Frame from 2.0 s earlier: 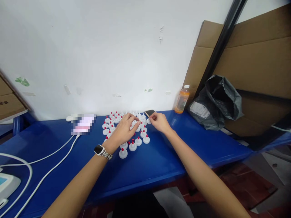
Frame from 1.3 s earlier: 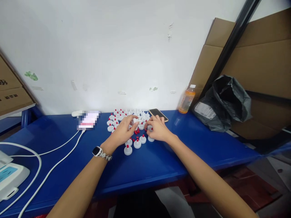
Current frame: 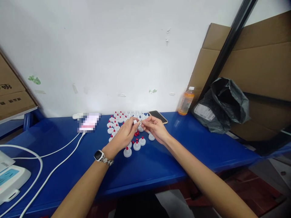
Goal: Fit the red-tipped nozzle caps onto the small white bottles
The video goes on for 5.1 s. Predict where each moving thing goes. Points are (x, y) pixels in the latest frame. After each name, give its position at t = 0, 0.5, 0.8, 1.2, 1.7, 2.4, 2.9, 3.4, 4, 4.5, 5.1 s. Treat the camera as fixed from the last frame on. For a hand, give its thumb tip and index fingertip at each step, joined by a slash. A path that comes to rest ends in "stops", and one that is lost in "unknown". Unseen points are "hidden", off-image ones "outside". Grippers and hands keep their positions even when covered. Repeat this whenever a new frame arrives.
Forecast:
white plastic nozzle cap: hidden hidden hidden (148, 121) (136, 122) (133, 120) (136, 121) (138, 119) hidden hidden hidden
left hand: (139, 123)/(140, 123) (140, 121)/(141, 119) (137, 123)/(138, 124) (140, 125)/(139, 127) (139, 124)/(138, 119) (135, 121)/(136, 118) (139, 122)/(140, 120) (141, 120)/(142, 119) (129, 118)/(134, 121) (133, 119)/(136, 124) (137, 124)/(135, 118)
right hand: (143, 122)/(145, 124) (143, 121)/(147, 123) (144, 130)/(146, 131) (150, 121)/(149, 121) (141, 119)/(140, 122) (140, 127)/(141, 126) (143, 118)/(143, 125) (146, 116)/(143, 124) (139, 131)/(142, 132) (142, 130)/(143, 130) (139, 116)/(139, 118)

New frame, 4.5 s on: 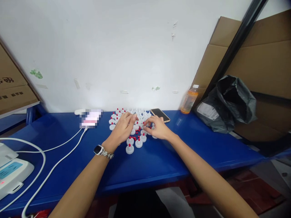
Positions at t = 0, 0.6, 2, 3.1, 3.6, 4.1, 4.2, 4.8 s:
left hand: (136, 116)/(139, 121) (139, 121)/(138, 115) (134, 116)/(137, 113) (138, 117)/(142, 111) (139, 116)/(143, 110) (136, 118)/(136, 118) (136, 123)/(135, 122) (134, 122)/(132, 124)
right hand: (145, 127)/(145, 127) (142, 114)/(142, 115) (142, 119)/(143, 120) (145, 113)/(145, 122) (146, 110)/(144, 122) (142, 118)/(146, 123) (143, 122)/(146, 124) (145, 129)/(146, 130)

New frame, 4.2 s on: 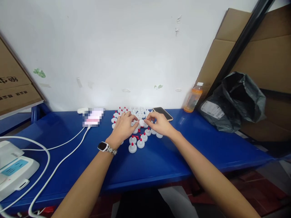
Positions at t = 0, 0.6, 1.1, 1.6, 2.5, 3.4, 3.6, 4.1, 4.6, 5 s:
white plastic nozzle cap: hidden hidden hidden hidden (141, 122) (137, 117) (133, 115) (135, 115) stops
left hand: (139, 121)/(137, 121) (136, 121)/(134, 122) (135, 123)/(134, 124) (137, 121)/(136, 121) (139, 120)/(137, 122) (137, 118)/(136, 114) (137, 116)/(136, 114) (138, 116)/(139, 116) stops
right hand: (145, 121)/(148, 123) (147, 128)/(149, 128) (144, 126)/(144, 126) (146, 127)/(143, 127) (144, 121)/(146, 121) (140, 117)/(139, 118) (142, 128)/(143, 126) (143, 114)/(145, 116) (141, 111)/(144, 118) (142, 110)/(141, 121)

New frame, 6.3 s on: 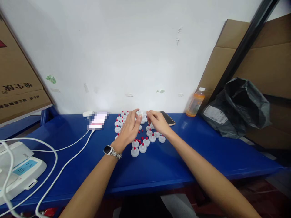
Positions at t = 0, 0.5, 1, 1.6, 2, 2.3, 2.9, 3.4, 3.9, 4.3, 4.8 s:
white plastic nozzle cap: hidden hidden (141, 118) (134, 117) (135, 119) (135, 118) (137, 118) (139, 118) (139, 116) hidden hidden
left hand: (140, 117)/(140, 111) (137, 120)/(136, 123) (138, 122)/(137, 119) (138, 119)/(137, 115) (139, 120)/(139, 118) (139, 119)/(139, 117) (141, 118)/(141, 118) (142, 119)/(142, 118) (140, 116)/(144, 114) (134, 116)/(136, 120) (132, 117)/(134, 121)
right hand: (146, 113)/(149, 122) (144, 123)/(148, 125) (142, 114)/(143, 116) (144, 131)/(145, 130) (143, 130)/(144, 131) (144, 117)/(144, 118) (144, 115)/(145, 117) (145, 114)/(146, 123) (144, 116)/(144, 125) (144, 127)/(144, 129) (138, 120)/(140, 120)

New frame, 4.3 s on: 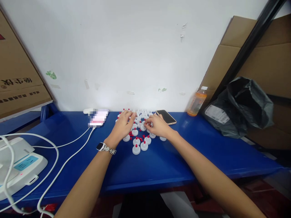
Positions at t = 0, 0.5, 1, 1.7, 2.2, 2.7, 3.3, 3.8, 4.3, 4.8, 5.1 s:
left hand: (136, 114)/(137, 118) (134, 114)/(135, 118) (139, 119)/(137, 114) (138, 118)/(138, 115) (140, 116)/(139, 118) (141, 115)/(139, 118) (142, 115)/(143, 117) (129, 110)/(134, 118) (130, 114)/(131, 120) (140, 120)/(139, 115) (139, 116)/(140, 114)
right hand: (145, 125)/(145, 127) (139, 117)/(142, 118) (140, 111)/(141, 117) (141, 129)/(142, 129) (144, 115)/(145, 117) (146, 113)/(147, 116) (145, 111)/(146, 121) (143, 123)/(144, 126) (139, 116)/(140, 115) (140, 112)/(141, 115) (147, 134)/(148, 135)

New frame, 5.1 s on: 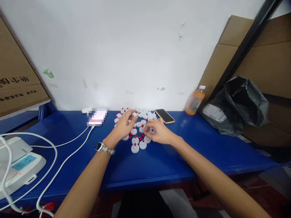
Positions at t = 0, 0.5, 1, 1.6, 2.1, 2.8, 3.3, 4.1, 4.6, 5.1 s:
left hand: (138, 116)/(139, 113) (139, 117)/(140, 116) (137, 113)/(139, 113) (138, 113)/(142, 113) (133, 112)/(134, 109) (129, 114)/(128, 116) (137, 115)/(139, 112) stops
right hand: (146, 133)/(147, 134) (147, 136)/(148, 136) (143, 113)/(144, 114) (143, 110)/(145, 119) (141, 112)/(142, 115) (132, 116)/(133, 117) (142, 123)/(145, 126) (145, 136)/(147, 134) (148, 136)/(150, 136) (149, 135)/(150, 136)

